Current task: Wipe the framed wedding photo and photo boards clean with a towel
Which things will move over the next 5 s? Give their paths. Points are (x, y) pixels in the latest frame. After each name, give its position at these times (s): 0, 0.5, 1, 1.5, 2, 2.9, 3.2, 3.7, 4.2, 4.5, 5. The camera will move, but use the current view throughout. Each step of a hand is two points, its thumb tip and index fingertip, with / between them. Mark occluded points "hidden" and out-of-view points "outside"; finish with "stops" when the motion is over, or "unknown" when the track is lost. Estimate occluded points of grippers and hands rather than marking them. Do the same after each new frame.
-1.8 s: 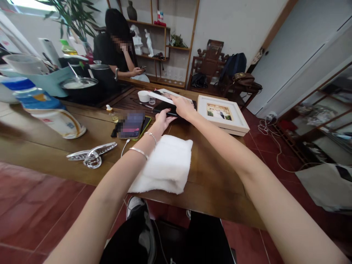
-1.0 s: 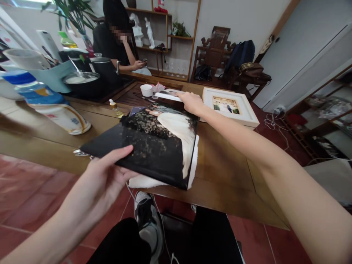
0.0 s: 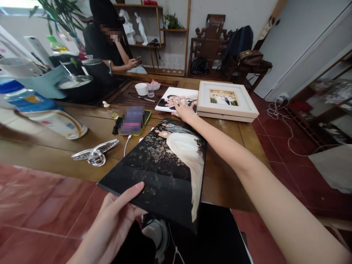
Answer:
black wedding photo board: (163, 167) (164, 166) (168, 175) (257, 176) (259, 177) (213, 163) (207, 158) stops
white towel: (142, 139) (142, 139) (142, 139) (142, 139) (167, 157) (181, 149) (173, 146) (173, 141) (178, 111) (162, 88) (170, 139)
left hand: (148, 184)/(144, 175) (149, 185)/(146, 178) (140, 186)/(137, 163) (212, 160)/(210, 147) (171, 179)/(175, 168) (182, 157)/(193, 157) (175, 160)/(189, 153) (176, 146)/(184, 144) (192, 100)/(178, 100) (174, 96)/(168, 94) (173, 154)/(183, 150)
right hand: (172, 113)/(174, 102) (174, 114)/(174, 101) (220, 120)/(214, 124) (304, 189)/(297, 175) (317, 198)/(313, 186) (253, 172)/(254, 167) (240, 149)/(243, 145) (234, 150)/(234, 144) (234, 149)/(234, 143) (234, 149)/(233, 144) (234, 156)/(231, 148)

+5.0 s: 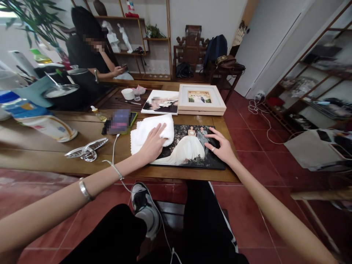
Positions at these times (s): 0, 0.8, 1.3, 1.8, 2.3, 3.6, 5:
black wedding photo board: (185, 146) (193, 144) (183, 145) (191, 145) (200, 146) (189, 148) (206, 152)
white towel: (153, 133) (163, 148) (158, 123) (160, 145) (169, 149) (177, 127) (179, 142)
left hand: (158, 145)/(167, 142) (168, 165)/(175, 167) (160, 133)/(170, 134) (160, 163)/(169, 165) (174, 166)/(181, 167) (187, 139)/(192, 135) (187, 158)/(196, 154)

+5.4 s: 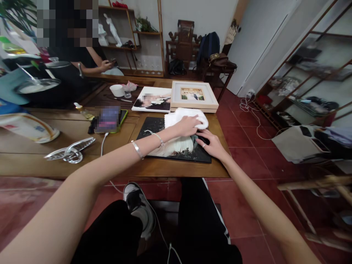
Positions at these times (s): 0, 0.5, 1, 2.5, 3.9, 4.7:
black wedding photo board: (177, 145) (175, 140) (180, 139) (174, 138) (182, 138) (176, 132)
white towel: (186, 120) (148, 125) (147, 142) (149, 122) (152, 138) (153, 160)
left hand: (195, 128)/(200, 128) (157, 137)/(163, 135) (156, 160)/(162, 158) (147, 134)/(159, 134) (151, 153)/(161, 153) (156, 179)/(167, 178)
right hand: (197, 139)/(193, 134) (198, 137)/(194, 131) (198, 135)/(195, 127) stops

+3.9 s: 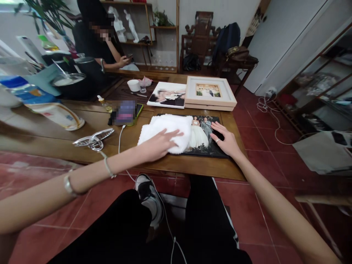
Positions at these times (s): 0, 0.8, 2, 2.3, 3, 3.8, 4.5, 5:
black wedding photo board: (196, 136) (190, 129) (192, 139) (193, 140) (199, 146) (193, 146) (186, 135) (192, 136)
white towel: (166, 133) (166, 155) (177, 119) (177, 121) (188, 122) (187, 121) (160, 120) (159, 137)
left hand: (164, 148)/(174, 149) (168, 174)/(179, 174) (182, 130)/(192, 128) (181, 134)/(191, 133) (196, 134)/(204, 132) (196, 133)/(203, 133) (164, 132)/(171, 133) (162, 156)/(171, 156)
right hand: (211, 134)/(209, 125) (211, 134)/(209, 125) (211, 134)/(209, 124) (210, 134)/(209, 125) (218, 126)/(210, 123) (211, 134)/(209, 124) (208, 135)/(208, 126) (209, 136)/(209, 126)

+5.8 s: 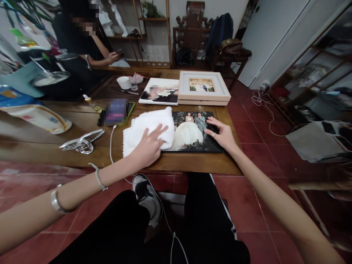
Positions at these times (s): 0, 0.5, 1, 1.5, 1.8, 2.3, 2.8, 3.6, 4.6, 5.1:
black wedding photo board: (184, 132) (182, 132) (190, 131) (183, 132) (191, 126) (185, 132) (188, 132) (167, 117) (159, 128) (177, 120)
white towel: (150, 130) (151, 116) (158, 145) (155, 119) (161, 150) (157, 119) (154, 139) (179, 143) (188, 120) (187, 148)
left hand: (156, 148)/(163, 149) (158, 127)/(165, 125) (159, 166)/(166, 169) (158, 133)/(166, 133) (162, 171)/(170, 172) (160, 132)/(169, 133) (154, 159)/(161, 163) (186, 161)/(193, 160) (202, 136)/(206, 131) (201, 168)/(204, 166)
right hand: (205, 130)/(205, 121) (201, 133)/(204, 122) (201, 134)/(204, 121) (201, 134)/(202, 123) (200, 135)/(201, 123) (201, 135)/(202, 123) (202, 134)/(204, 122) (205, 130)/(202, 123) (216, 121)/(210, 116) (208, 125)/(204, 121)

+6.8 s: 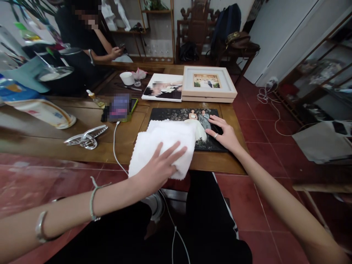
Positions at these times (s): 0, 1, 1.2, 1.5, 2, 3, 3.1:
black wedding photo board: (196, 127) (192, 128) (190, 129) (188, 130) (197, 135) (192, 136) (199, 143)
white towel: (163, 148) (156, 143) (160, 122) (159, 117) (173, 120) (179, 113) (183, 120)
left hand: (161, 168)/(171, 172) (150, 165)/(161, 168) (156, 136)/(168, 137) (159, 133)/(171, 133) (174, 134)/(186, 134) (187, 126)/(195, 124) (191, 138)/(198, 136)

